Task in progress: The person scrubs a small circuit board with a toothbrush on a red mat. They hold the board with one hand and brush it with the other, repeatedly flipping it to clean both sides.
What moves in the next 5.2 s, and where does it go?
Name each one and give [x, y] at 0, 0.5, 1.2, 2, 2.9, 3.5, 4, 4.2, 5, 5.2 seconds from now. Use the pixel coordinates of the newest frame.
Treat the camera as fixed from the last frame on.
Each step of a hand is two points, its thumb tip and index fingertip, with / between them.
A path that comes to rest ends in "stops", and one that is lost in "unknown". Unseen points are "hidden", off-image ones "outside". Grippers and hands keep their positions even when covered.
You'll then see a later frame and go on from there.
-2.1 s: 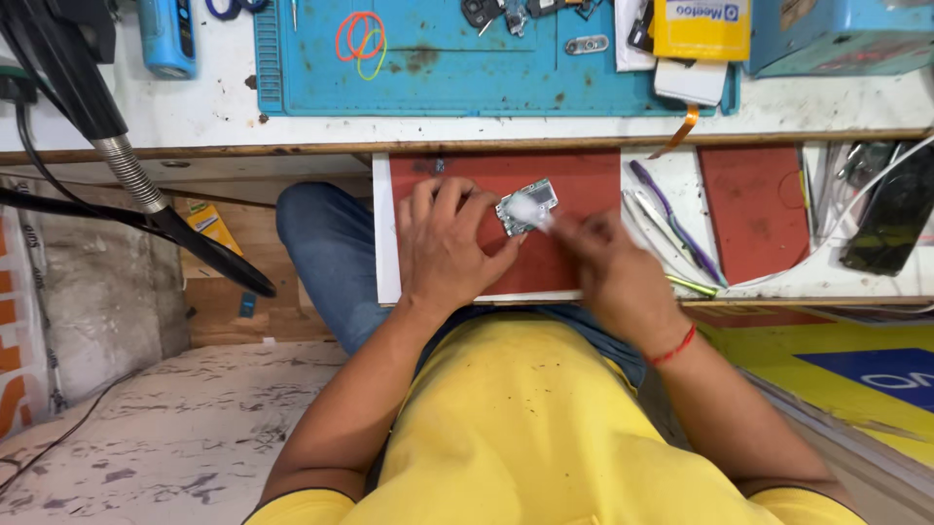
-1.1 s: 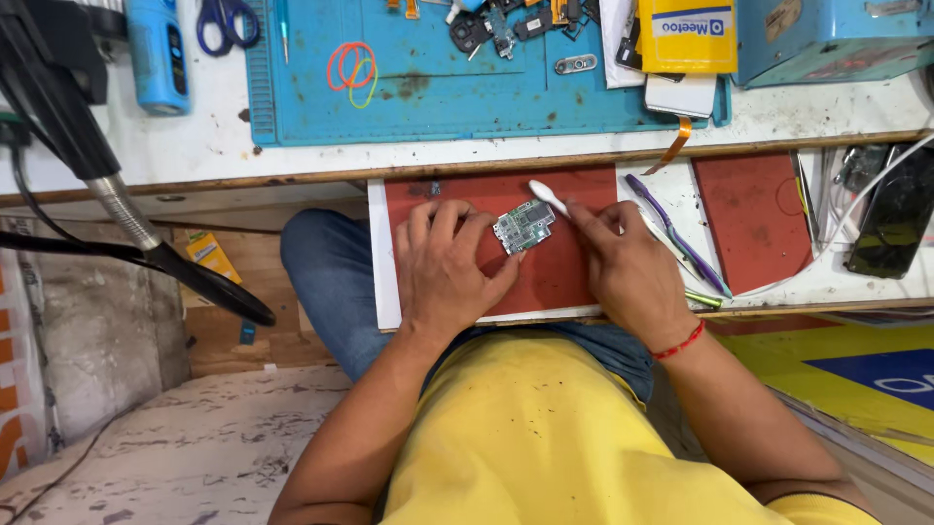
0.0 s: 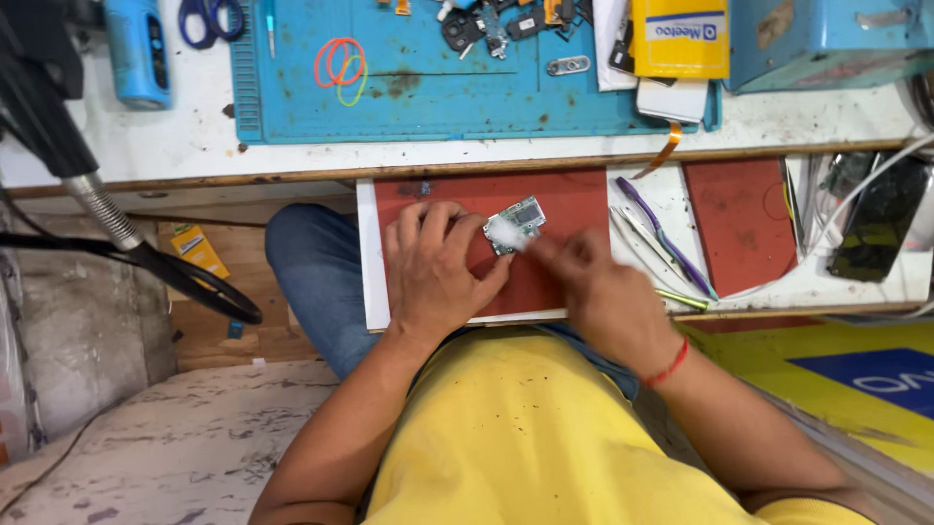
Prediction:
white toothbrush with purple accents: [527, 244] [531, 233] [532, 233] [535, 211] [538, 226] [526, 250] [513, 265] [536, 247] [515, 260] [519, 255]
right hand: [574, 274]/[530, 232] [570, 274]/[528, 233] [571, 280]/[530, 236] [566, 254]/[534, 214] [573, 277]/[533, 237] [578, 281]/[542, 242] [576, 283]/[535, 245] [580, 275]/[545, 233] [569, 279]/[530, 237] [576, 281]/[539, 238]

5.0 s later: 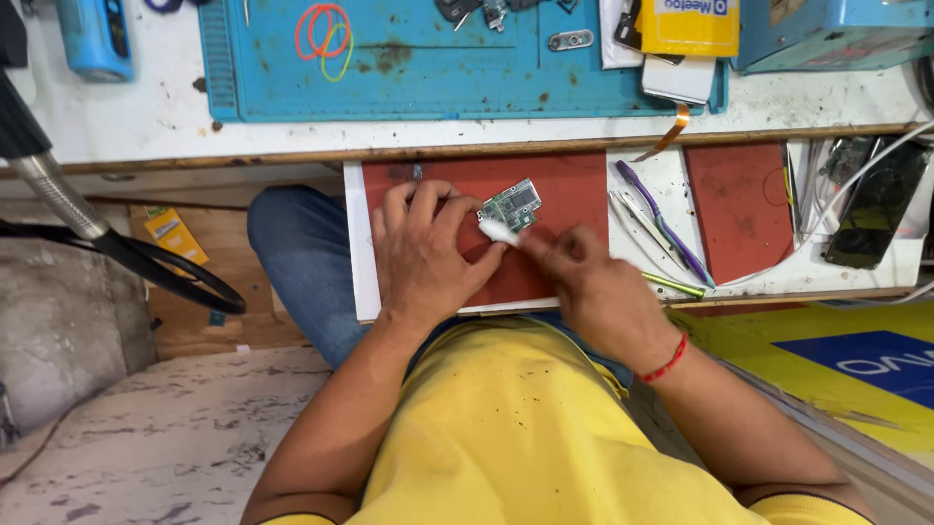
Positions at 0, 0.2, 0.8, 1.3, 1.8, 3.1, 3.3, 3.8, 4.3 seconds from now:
white toothbrush with purple accents: [515, 241] [518, 235] [547, 194] [541, 216] [522, 237] [533, 225] [518, 252] [516, 239] [521, 229]
right hand: [569, 260]/[531, 217] [577, 262]/[539, 217] [575, 252]/[542, 206] [575, 258]/[547, 215] [574, 265]/[534, 221] [573, 267]/[537, 225] [569, 279]/[515, 239] [567, 276]/[520, 235] [567, 269]/[524, 229]

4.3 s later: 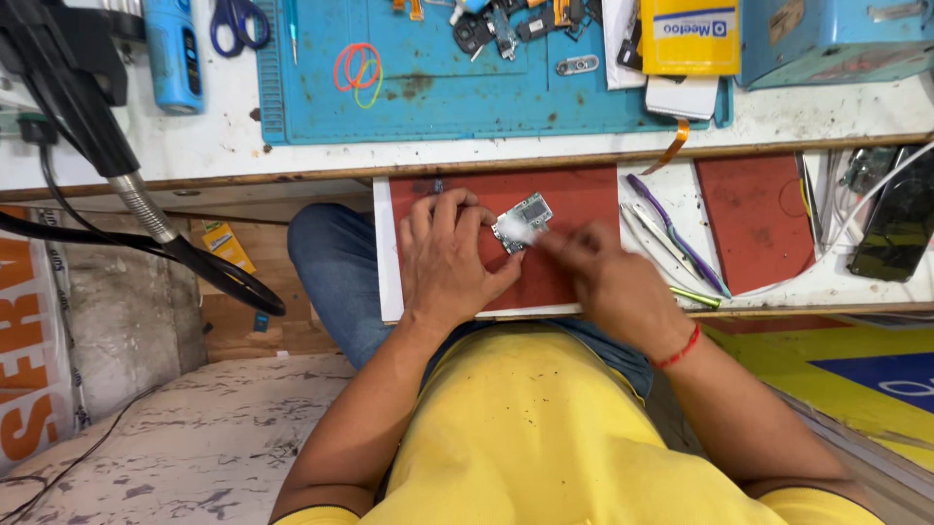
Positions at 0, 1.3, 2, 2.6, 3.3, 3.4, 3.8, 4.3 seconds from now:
white toothbrush with purple accents: [536, 238] [522, 249] [505, 283] [491, 257] [496, 234] [496, 243] [502, 258] [503, 258]
left hand: [515, 258]/[489, 222] [498, 257]/[481, 219] [498, 281]/[524, 301] [466, 294]/[480, 258] [482, 262]/[485, 248] [469, 273]/[488, 245] [470, 287]/[489, 253] [469, 287]/[488, 253]
right hand: [581, 278]/[538, 238] [571, 282]/[531, 244] [542, 273]/[530, 216] [540, 243]/[545, 195] [544, 246]/[538, 207] [543, 241]/[539, 202] stops

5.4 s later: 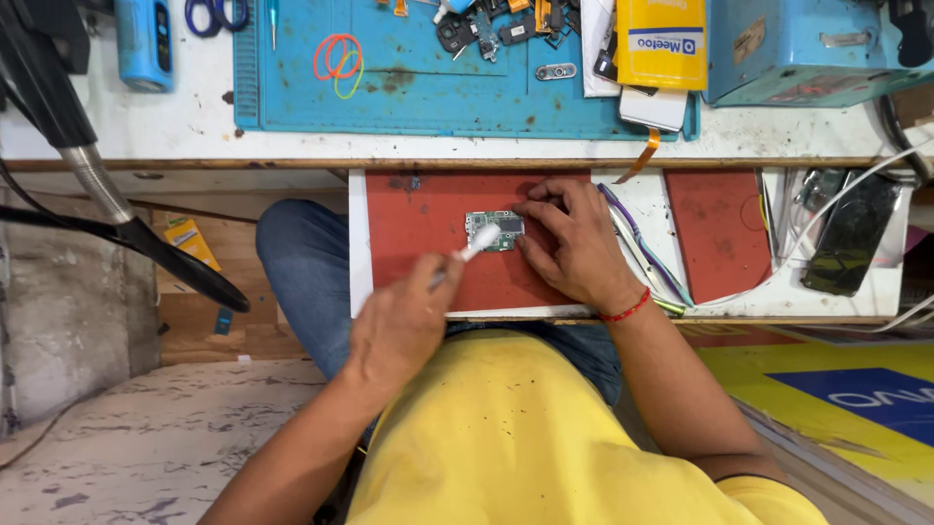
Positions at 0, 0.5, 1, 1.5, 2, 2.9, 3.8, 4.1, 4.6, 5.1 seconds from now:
white toothbrush with purple accents: [464, 255] [467, 253] [463, 255] [497, 261] [485, 243] [455, 250] [467, 276] [463, 291] [487, 291] [486, 292]
left hand: [431, 283]/[454, 254] [442, 286]/[459, 257] [435, 284]/[457, 261] [459, 290]/[482, 257] [456, 271]/[475, 243] [433, 281]/[448, 251] [455, 286]/[473, 269] [452, 286]/[474, 273] [476, 297]/[495, 287] [475, 299]/[493, 286]
right hand: [525, 243]/[521, 210] [529, 243]/[525, 211] [530, 246]/[527, 214] [530, 256]/[525, 212] [527, 245]/[522, 210] [526, 247]/[521, 213] [523, 251]/[518, 214] [525, 249]/[520, 214] [521, 260]/[517, 237] [549, 230]/[535, 219]

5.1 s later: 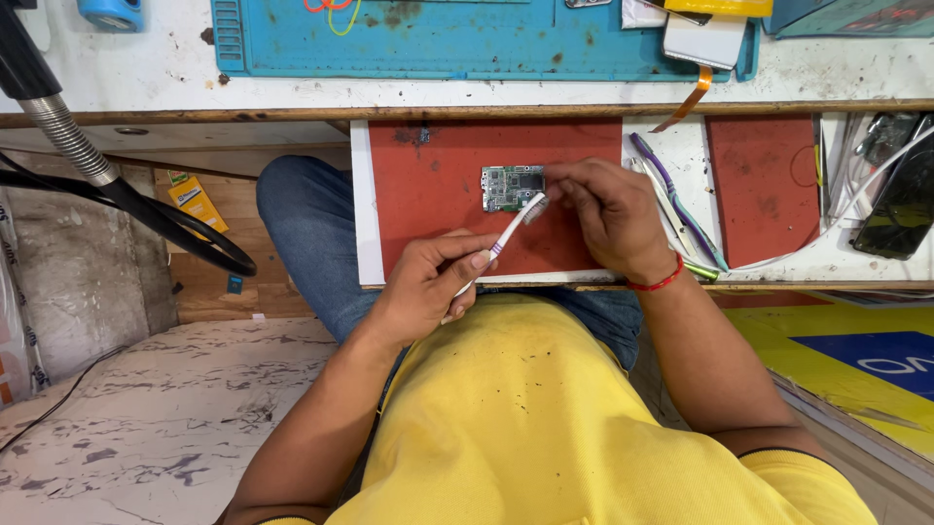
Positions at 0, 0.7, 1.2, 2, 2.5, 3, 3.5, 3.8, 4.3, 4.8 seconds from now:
white toothbrush with purple accents: [496, 251] [493, 225] [494, 220] [485, 220] [482, 216] [466, 198] [454, 195] [482, 202] [490, 219] [469, 195]
left hand: [484, 258]/[504, 244] [461, 244]/[489, 216] [463, 244]/[489, 215] [459, 238]/[477, 215] [449, 252]/[471, 222] [447, 237]/[460, 211] [435, 235]/[447, 205] [448, 232]/[469, 202] [455, 247]/[474, 216] [448, 230]/[464, 203]
right hand: [566, 182]/[551, 170] [534, 216]/[532, 167] [546, 206]/[538, 168] [542, 202]/[539, 166] [541, 199]/[539, 166] [539, 202]/[535, 168] stops

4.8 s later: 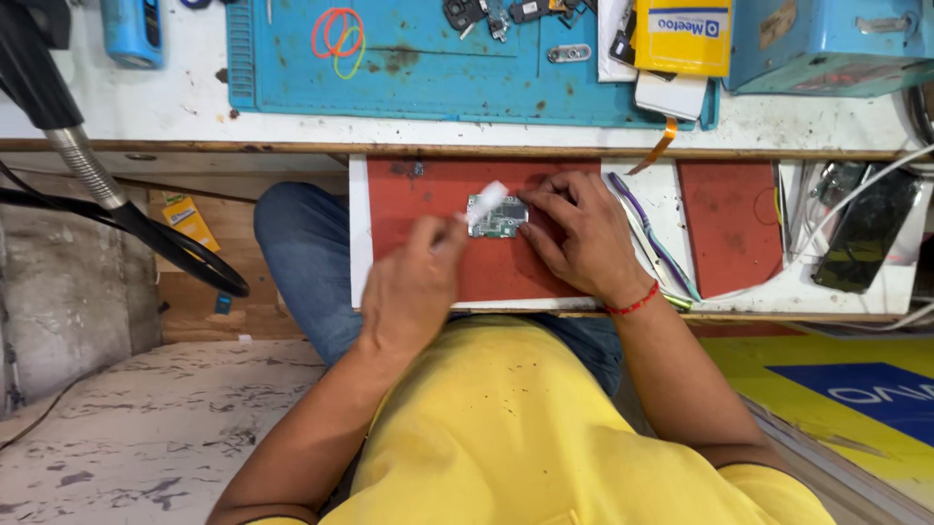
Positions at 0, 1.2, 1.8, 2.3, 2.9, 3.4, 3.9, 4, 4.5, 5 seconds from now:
white toothbrush with purple accents: [467, 220] [470, 231] [469, 237] [466, 230] [480, 239] [471, 239] [454, 225] [475, 238] [474, 240] [476, 246]
left hand: [446, 252]/[462, 227] [443, 262]/[457, 234] [442, 265]/[465, 239] [438, 268]/[461, 233] [443, 265]/[469, 236] [435, 271]/[461, 236] [434, 258]/[450, 227] [439, 268]/[462, 238] stops

